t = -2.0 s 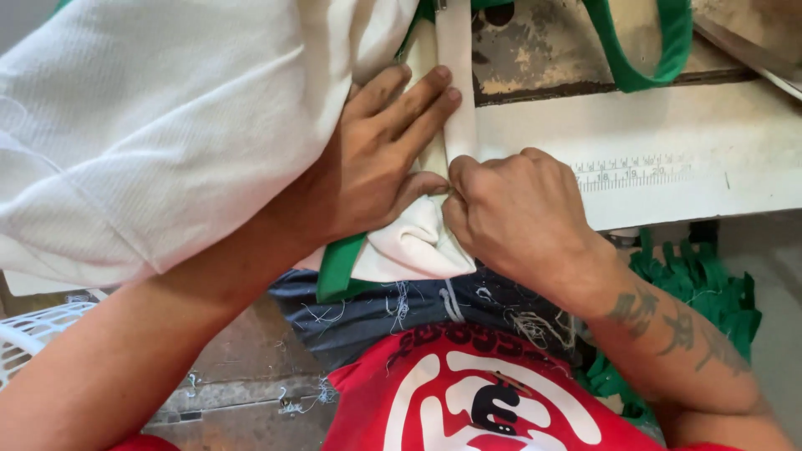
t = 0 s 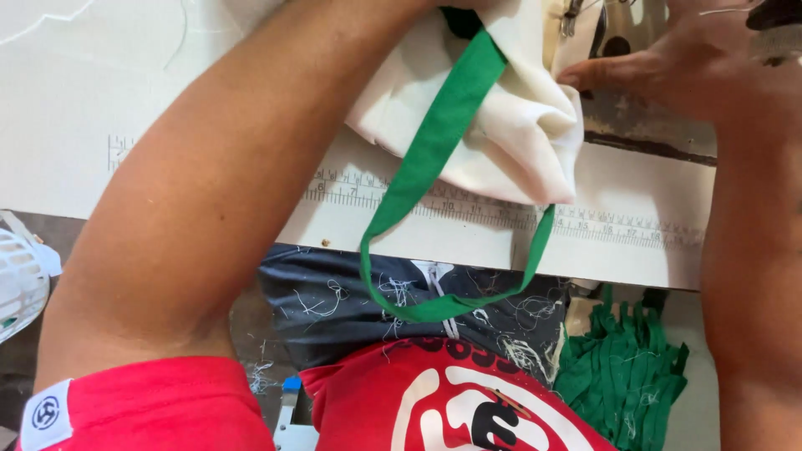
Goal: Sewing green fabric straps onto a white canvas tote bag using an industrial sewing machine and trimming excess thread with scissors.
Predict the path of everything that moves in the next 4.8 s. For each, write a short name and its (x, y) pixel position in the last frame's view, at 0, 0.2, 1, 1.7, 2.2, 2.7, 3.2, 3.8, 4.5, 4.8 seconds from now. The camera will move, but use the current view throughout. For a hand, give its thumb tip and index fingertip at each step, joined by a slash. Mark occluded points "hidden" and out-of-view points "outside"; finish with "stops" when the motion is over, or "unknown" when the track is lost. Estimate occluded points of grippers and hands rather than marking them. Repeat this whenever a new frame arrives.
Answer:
white canvas tote bag with green straps: hidden hidden (387, 170) (366, 212) (377, 230) (402, 251) (390, 218) (392, 217) (361, 229) (391, 217)

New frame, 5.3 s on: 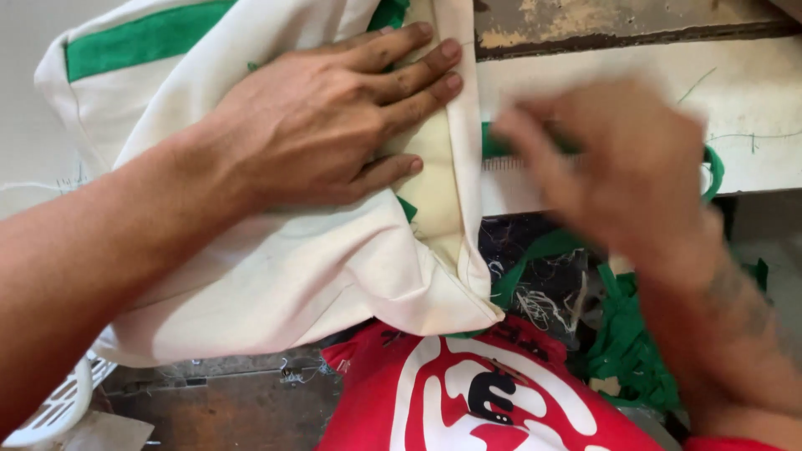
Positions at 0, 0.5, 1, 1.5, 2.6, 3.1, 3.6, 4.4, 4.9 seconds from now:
white canvas tote bag with green straps: (282, 207) (276, 189) (276, 181) (254, 134) (286, 174) (276, 158) (269, 167) (267, 163) (263, 161)
left hand: (424, 165)/(464, 74) (416, 148)/(448, 82) (405, 147)/(450, 67) (386, 84)/outside (442, 99)/(438, 56) (431, 160)/(446, 76) (421, 151)/(455, 62) (414, 155)/(448, 69) (397, 133)/(442, 55)
right hand: (500, 120)/(527, 104) (448, 135)/(447, 56) (448, 131)/(444, 34) (450, 52)/outside (493, 187)/(522, 198) (464, 208)/(472, 198) (471, 92)/(480, 30) (456, 119)/(453, 44) (451, 103)/(448, 22)

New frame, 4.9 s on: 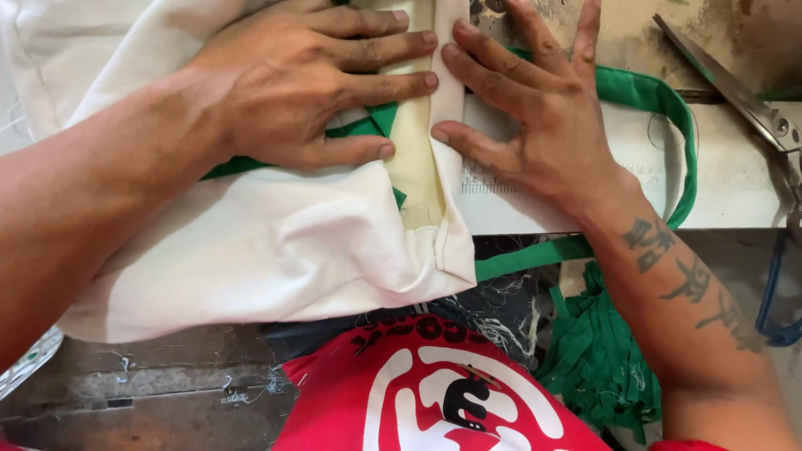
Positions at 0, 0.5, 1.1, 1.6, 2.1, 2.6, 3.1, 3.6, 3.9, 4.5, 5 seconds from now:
white canvas tote bag with green straps: (251, 163) (290, 170) (275, 138) (267, 187) (284, 198) (259, 176) (279, 188) (293, 201) (292, 206) (275, 189) (275, 140)
left hand: (389, 149)/(438, 81) (276, 70)/(258, 92) outside (313, 67)/(282, 87) (310, 212)/(406, 186) (370, 194)/(374, 155) (405, 215)/(385, 158) (430, 279)/(421, 270) (433, 287)/(432, 272) (407, 180)/(430, 163) (437, 148)/(444, 23)
right hand: (439, 126)/(444, 52) (502, 93)/(530, 30) outside (383, 179)/(400, 205) (497, 197)/(550, 173) (385, 224)/(388, 234) (448, 341)/(465, 309) (444, 271)/(432, 273) (456, 284)/(438, 295) (433, 275)/(434, 289) (439, 298)/(423, 294)

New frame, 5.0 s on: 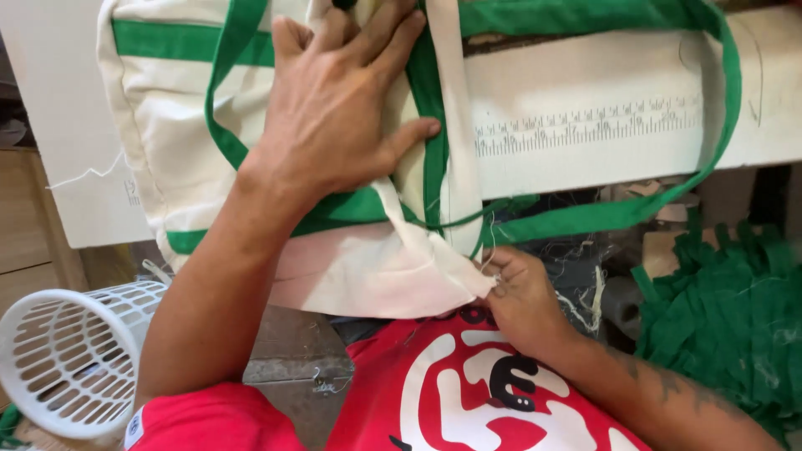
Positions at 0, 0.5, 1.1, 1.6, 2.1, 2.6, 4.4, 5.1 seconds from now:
white canvas tote bag with green straps: (294, 144) (271, 111) (268, 105) (269, 101) (269, 109) (268, 111) (273, 125) (292, 164)
left hand: (437, 128)/(419, 9) (428, 104)/(407, 5) (428, 103)/outside (437, 112)/outside (439, 119)/(413, 6) (436, 105)/(417, 5) (423, 103)/(427, 29) (463, 281)/(444, 241)
right hand: (469, 277)/(453, 274) (449, 88)/(486, 81) (432, 79)/(475, 76) (433, 78)/outside (429, 84)/(421, 5) (432, 79)/outside outside (455, 235)/(488, 241)

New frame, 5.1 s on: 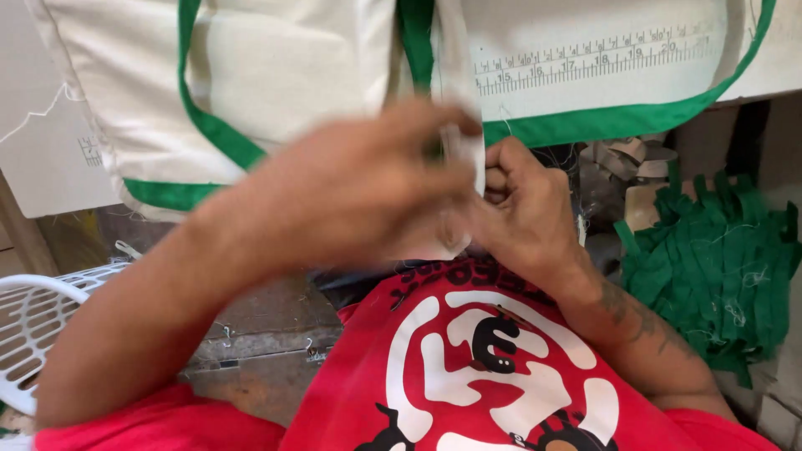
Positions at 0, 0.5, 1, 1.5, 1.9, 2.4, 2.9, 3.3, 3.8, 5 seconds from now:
white canvas tote bag with green straps: (269, 100) (269, 108) (265, 104) (262, 92) (262, 115) (268, 84) (258, 71) (247, 69) (249, 67) (257, 56)
left hand: (465, 222)/(442, 182) (418, 192)/(447, 127) (430, 77)/(414, 15) (429, 110)/(427, 30) (434, 108)/(405, 0) (379, 13)/(307, 40) (438, 74)/outside (444, 62)/outside (428, 30)/outside (438, 151)/(436, 153)
right hand: (451, 181)/(485, 186) (460, 200)/(479, 220) (460, 188)/(455, 208) (438, 193)/(446, 187) (451, 191)/(477, 207) (466, 181)/(470, 228) (459, 190)/(463, 208) (431, 54)/outside (424, 58)/outside unknown

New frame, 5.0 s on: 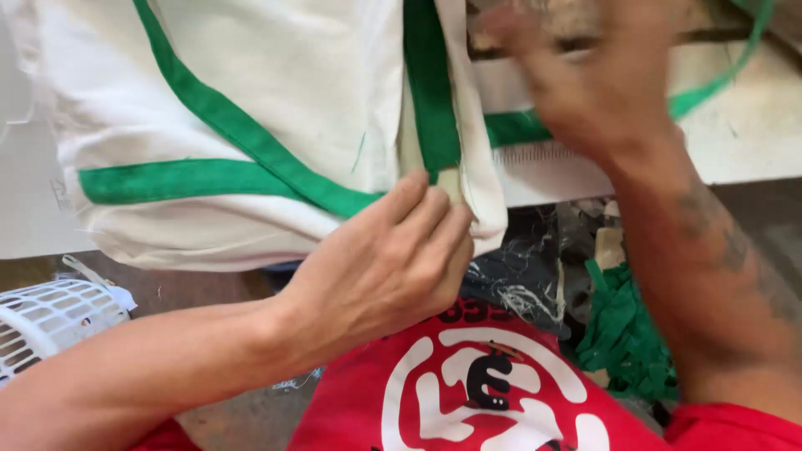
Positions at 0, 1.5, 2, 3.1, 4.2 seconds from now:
white canvas tote bag with green straps: (269, 125) (256, 122) (261, 119) (259, 23) (254, 75)
left hand: (448, 228)/(444, 226) (440, 226)/(440, 161) (448, 225)/(443, 136) (355, 86)/(335, 60) (416, 115)/(420, 53)

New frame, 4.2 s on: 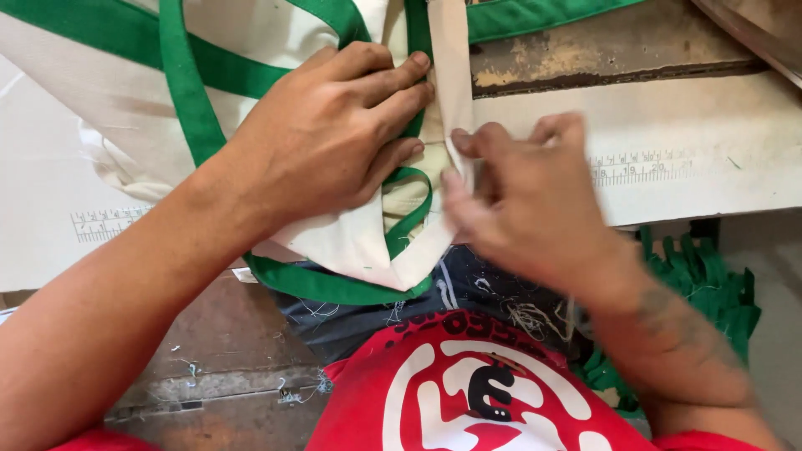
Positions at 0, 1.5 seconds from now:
left hand: (423, 147)/(426, 91) (412, 98)/(434, 16)
right hand: (456, 162)/(477, 152) (448, 67)/(442, 23)

